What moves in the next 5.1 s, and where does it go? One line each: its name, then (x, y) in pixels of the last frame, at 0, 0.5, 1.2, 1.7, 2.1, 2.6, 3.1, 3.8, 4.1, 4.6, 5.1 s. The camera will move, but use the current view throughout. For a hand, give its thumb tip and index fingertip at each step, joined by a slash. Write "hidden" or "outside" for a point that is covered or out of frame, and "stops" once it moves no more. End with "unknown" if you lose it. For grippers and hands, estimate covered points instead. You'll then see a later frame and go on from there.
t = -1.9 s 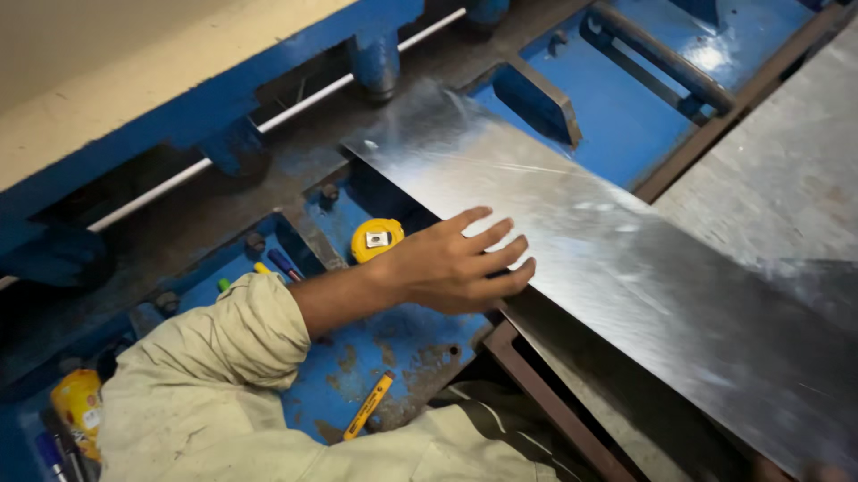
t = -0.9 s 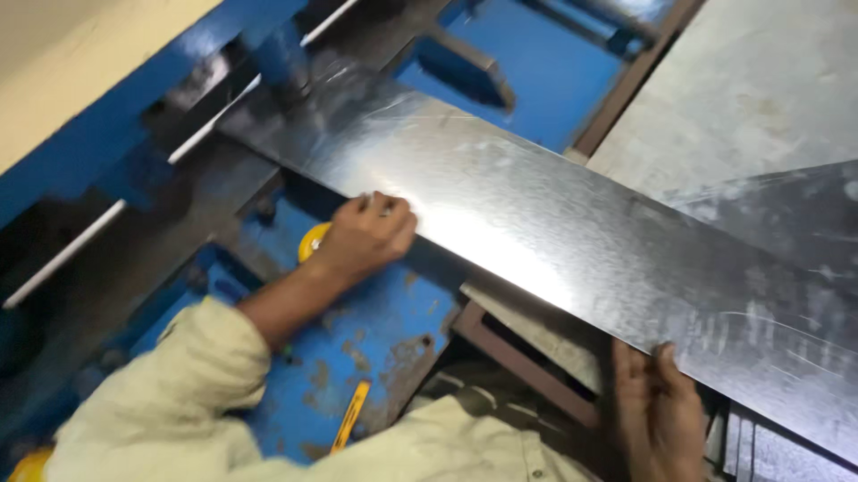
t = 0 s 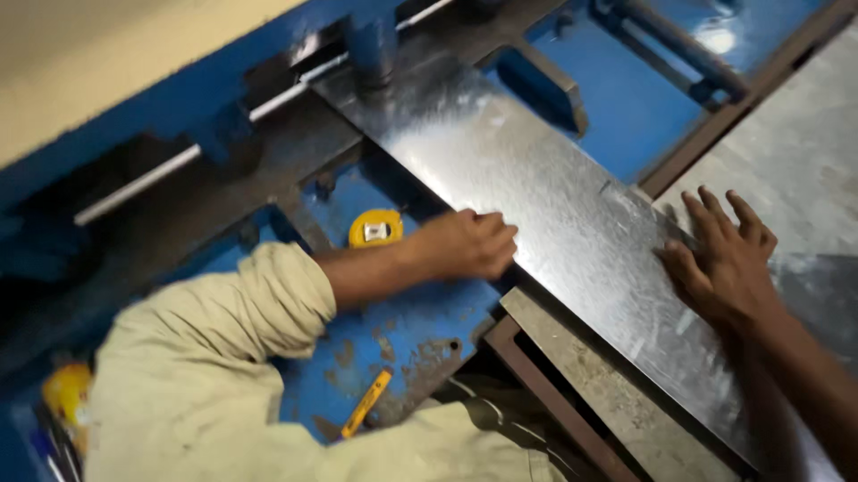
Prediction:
long galvanized metal sheet: (570, 248) (525, 217) (543, 200) (533, 190) (523, 192) (518, 192) (517, 195) (524, 197) (523, 195) (524, 192) (514, 189)
left hand: (491, 239)/(483, 237) (410, 175)/(422, 146) (391, 144)/(388, 140) (381, 138)/(377, 132) (372, 141)/(370, 133) (371, 139)/(367, 133) (367, 140)/(366, 134) (373, 138)/(369, 133) (371, 137)/(368, 133) (373, 133)/(369, 130) (368, 137)/(361, 126)
right hand: (670, 243)/(686, 191) (525, 104)/(540, 92) (582, 126)/(579, 114) (588, 163)/(580, 145) (579, 171)/(577, 149) (576, 173)/(576, 147) (574, 171)/(572, 147) (575, 172)/(576, 150) (575, 171)/(577, 150) (579, 171)/(578, 152) (570, 170)/(571, 146)

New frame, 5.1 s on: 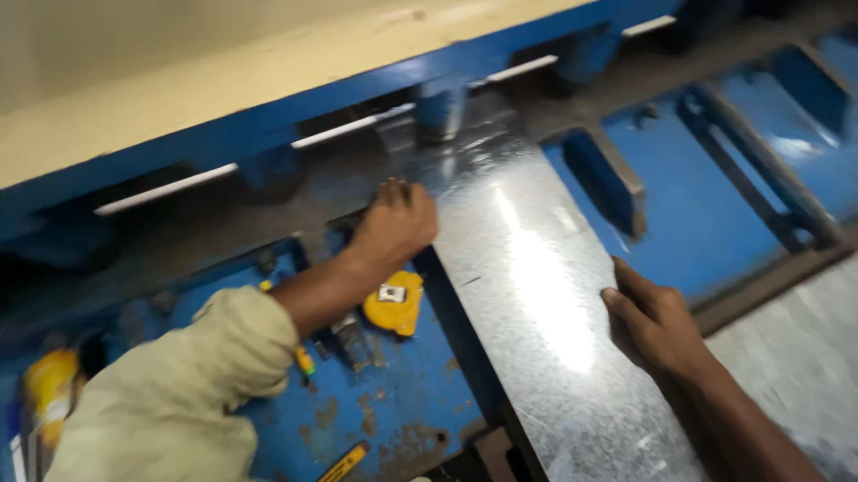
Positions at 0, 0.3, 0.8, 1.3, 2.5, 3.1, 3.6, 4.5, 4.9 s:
long galvanized metal sheet: (543, 295) (541, 289) (542, 299) (547, 302) (536, 310) (542, 308) (533, 304) (522, 307) (524, 301)
left hand: (413, 208)/(409, 196) (415, 215)/(413, 188) (414, 214)/(412, 194) (415, 218)/(414, 200) (449, 250)/(458, 223) (418, 220)/(422, 192) (403, 202)/(407, 172) (400, 204)/(401, 167) (406, 201)/(402, 166)
right hand: (604, 291)/(611, 263) (607, 297)/(612, 265) (605, 293)/(614, 255) (606, 291)/(615, 255) (538, 185)/(563, 192) (551, 193)/(559, 180) (536, 197)/(535, 175) (533, 192)/(531, 169) (535, 193)/(537, 168)

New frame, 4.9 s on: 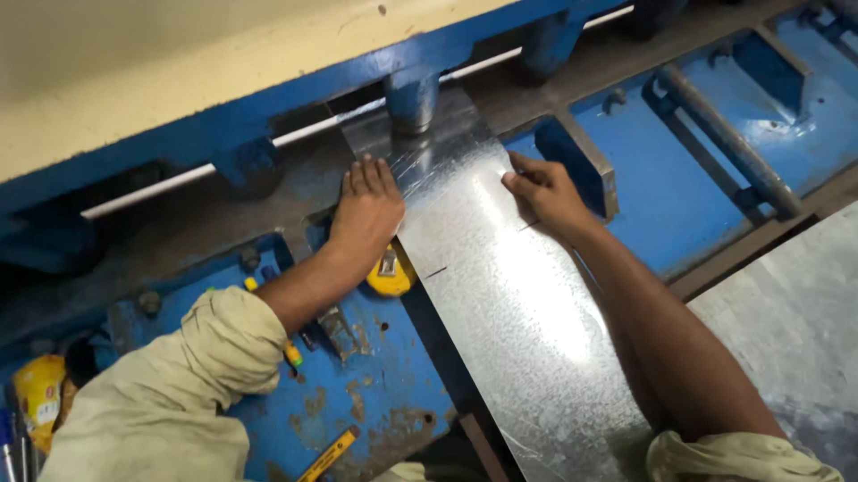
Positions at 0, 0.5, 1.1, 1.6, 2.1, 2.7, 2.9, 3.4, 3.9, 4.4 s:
long galvanized metal sheet: (503, 284) (501, 271) (503, 272) (503, 272) (505, 273) (507, 262) (506, 262) (503, 265) stops
left hand: (381, 192)/(375, 158) (373, 202)/(368, 167) (376, 199)/(376, 165) (372, 201)/(373, 166) (377, 203)/(375, 169) (380, 205)/(379, 169) (377, 206)/(379, 170) stops

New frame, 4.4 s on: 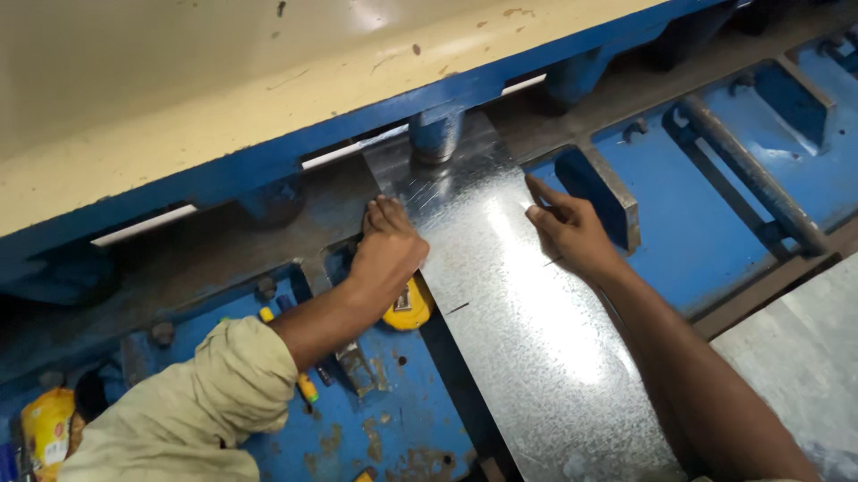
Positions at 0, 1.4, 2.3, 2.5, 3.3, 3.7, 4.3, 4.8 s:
left hand: (387, 232)/(390, 198) (389, 232)/(388, 199) (389, 234)/(393, 198) (390, 232)/(392, 196) (389, 234)/(389, 200) (403, 252)/(407, 216) (399, 249)/(405, 214) (392, 249)/(399, 214)

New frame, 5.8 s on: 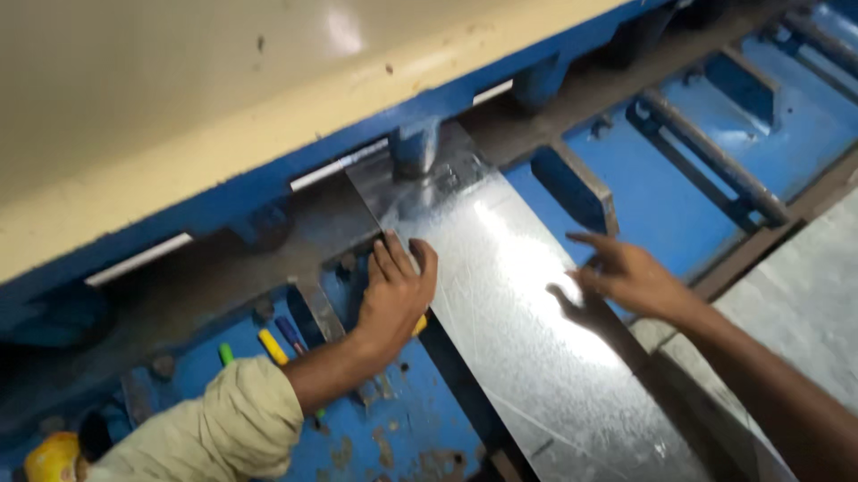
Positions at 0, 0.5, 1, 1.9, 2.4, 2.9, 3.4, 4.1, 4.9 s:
long galvanized metal sheet: (516, 301) (509, 312) stops
left hand: (405, 263)/(407, 241) (406, 265)/(405, 245) (389, 270)/(395, 229) (387, 266)/(383, 226) (388, 266)/(381, 225) (388, 267)/(382, 224) (384, 265)/(381, 224) (382, 268)/(379, 224) (388, 288)/(390, 251)
right hand: (563, 265)/(569, 234) (524, 244)/(536, 202) (538, 270)/(542, 236) (534, 262)/(534, 225) (534, 261)/(534, 225) (534, 259)/(534, 223) (534, 256)/(532, 220) stops

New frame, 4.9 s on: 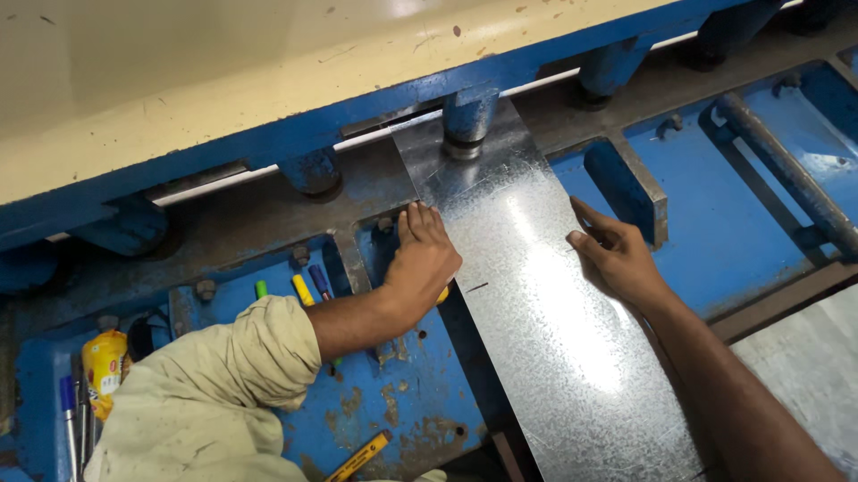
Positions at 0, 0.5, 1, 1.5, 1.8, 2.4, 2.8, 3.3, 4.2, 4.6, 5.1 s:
left hand: (425, 244)/(431, 208) (426, 244)/(433, 209) (429, 231)/(433, 202) (438, 234)/(439, 211) (434, 238)/(436, 212) (422, 221)/(427, 184) (420, 223)/(428, 186) (418, 222)/(428, 184) (421, 222)/(428, 186) (417, 220)/(425, 185) (414, 229)/(422, 186)
right hand: (572, 236)/(574, 201) (577, 237)/(584, 202) (583, 254)/(597, 221) (619, 185)/(605, 200) (599, 273)/(602, 264) (580, 246)/(584, 212) (582, 248)/(586, 214) (583, 247)/(587, 213) (582, 248)/(588, 213) (580, 246)/(585, 211) (576, 245)/(579, 210)

